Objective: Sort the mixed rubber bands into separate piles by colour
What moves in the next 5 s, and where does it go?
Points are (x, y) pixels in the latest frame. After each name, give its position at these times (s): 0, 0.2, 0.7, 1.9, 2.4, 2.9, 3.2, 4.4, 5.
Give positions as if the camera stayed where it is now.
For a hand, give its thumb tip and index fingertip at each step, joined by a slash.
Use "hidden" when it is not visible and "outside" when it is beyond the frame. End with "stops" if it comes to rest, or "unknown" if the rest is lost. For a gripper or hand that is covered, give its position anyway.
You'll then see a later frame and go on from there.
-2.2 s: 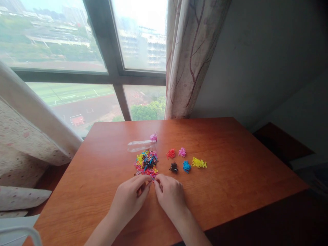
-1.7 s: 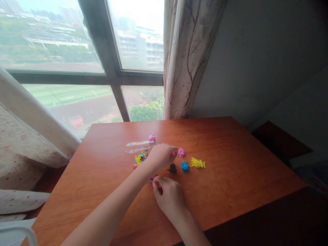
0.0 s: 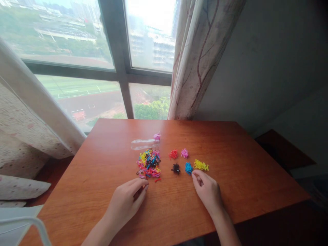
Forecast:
red rubber band: (157, 180) (157, 180) (157, 180) (157, 180) (157, 176) (174, 151) hidden hidden hidden
left hand: (144, 187)/(148, 189) (144, 187)/(148, 188) (145, 187)/(148, 188) (148, 186)/(151, 185) (154, 177)/(156, 179) (171, 152)/(171, 155) (169, 152)/(169, 154) (146, 181)/(150, 181) (145, 181)/(149, 180)
right hand: (195, 175)/(192, 176) (195, 174)/(192, 174) (193, 182)/(190, 183) (169, 182)/(164, 182) (168, 182)/(163, 183) (169, 184)/(163, 184) (169, 183)/(163, 183) (160, 179)/(157, 178) (160, 179)/(157, 181)

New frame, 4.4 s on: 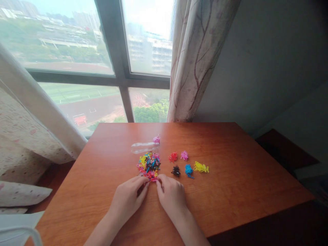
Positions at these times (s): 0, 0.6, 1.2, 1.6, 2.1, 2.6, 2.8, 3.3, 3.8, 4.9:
pink rubber band: (154, 180) (155, 181) (167, 171) (186, 155) hidden hidden hidden hidden hidden hidden
left hand: (147, 185)/(150, 184) (146, 184)/(149, 183) (146, 185)/(150, 184) (146, 185)/(149, 184) (143, 182)/(146, 181) (148, 183)/(151, 181) (148, 183)/(151, 183) (148, 184)/(152, 183) (149, 179)/(151, 179) (152, 170)/(154, 171)
right hand: (160, 182)/(157, 182) (160, 182)/(157, 184) (173, 173)/(169, 175) (189, 156)/(187, 157) (175, 173)/(171, 175) (167, 185)/(164, 190) stops

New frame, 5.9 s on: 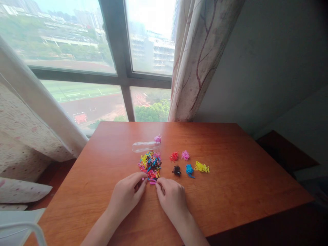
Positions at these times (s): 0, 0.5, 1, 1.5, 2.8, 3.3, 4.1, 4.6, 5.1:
pink rubber band: (153, 183) (181, 159) (188, 156) hidden hidden hidden hidden hidden hidden
red rubber band: hidden hidden hidden hidden (148, 175) (163, 168) hidden hidden hidden
pink rubber band: hidden (155, 184) (155, 184) (155, 184) (155, 184) (155, 184) (155, 184) (157, 191) (153, 184)
left hand: (145, 180)/(148, 179) (146, 182)/(149, 181) (145, 182)/(149, 181) (146, 182)/(149, 179) (146, 178)/(147, 178) (159, 169)/(161, 170) (159, 162)/(159, 162) (150, 195)/(152, 195) (146, 186)/(150, 187)
right hand: (160, 184)/(157, 186) (186, 163)/(184, 166) (190, 156)/(189, 157) (165, 184)/(163, 189) (165, 186)/(163, 191) stops

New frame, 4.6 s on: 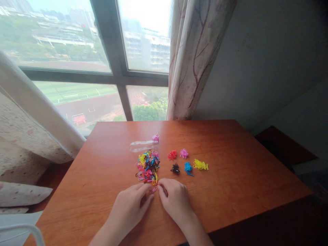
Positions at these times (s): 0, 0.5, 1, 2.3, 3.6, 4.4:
pink rubber band: (154, 191) (149, 184) (150, 187) (185, 154) hidden hidden
red rubber band: hidden hidden hidden hidden (151, 181) (171, 153)
left hand: (148, 194)/(151, 194) (145, 186)/(148, 186) (145, 188)/(149, 188) (145, 187)/(149, 186) (147, 186)/(150, 188) (167, 155)/(166, 158)
right hand: (162, 186)/(160, 191) (162, 186)/(160, 190) (162, 188)/(158, 191) (188, 155)/(188, 156) (166, 188)/(162, 192) (166, 190)/(161, 192)

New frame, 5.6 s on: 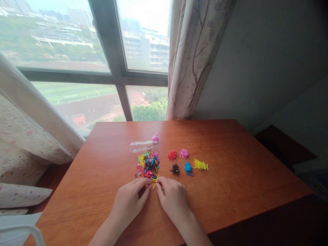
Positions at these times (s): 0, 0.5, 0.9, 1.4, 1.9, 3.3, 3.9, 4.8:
yellow rubber band: (155, 185) (183, 177) (207, 165) hidden hidden hidden hidden hidden
red rubber band: hidden hidden hidden hidden hidden (153, 175) (170, 152) hidden
left hand: (149, 187)/(151, 187) (148, 188)/(151, 190) (149, 187)/(150, 190) (148, 188)/(150, 190) (149, 187)/(151, 187) (151, 177)/(151, 178) (167, 151)/(168, 152) (146, 186)/(148, 187)
right hand: (161, 185)/(159, 188) (188, 176)/(186, 178) (211, 164)/(210, 165) (202, 168)/(201, 169) (166, 186)/(163, 190) (164, 186)/(161, 190) (164, 186)/(160, 188) (163, 182)/(162, 185)

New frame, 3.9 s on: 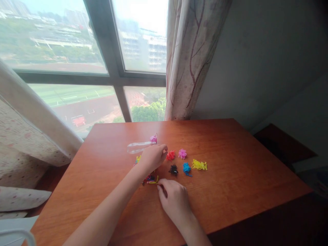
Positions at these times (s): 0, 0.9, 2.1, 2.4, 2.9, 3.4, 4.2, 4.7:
yellow rubber band: (157, 180) (158, 178) (204, 168) hidden hidden hidden hidden hidden
left hand: (165, 152)/(166, 153) (144, 188)/(146, 189) (144, 188)/(147, 189) (145, 188)/(147, 189) (145, 188)/(148, 184) (145, 187)/(149, 183) stops
right hand: (163, 187)/(158, 189) (162, 183)/(160, 186) (207, 170)/(206, 171) (203, 172)/(202, 173) (164, 186)/(162, 189) (161, 186)/(158, 189) stops

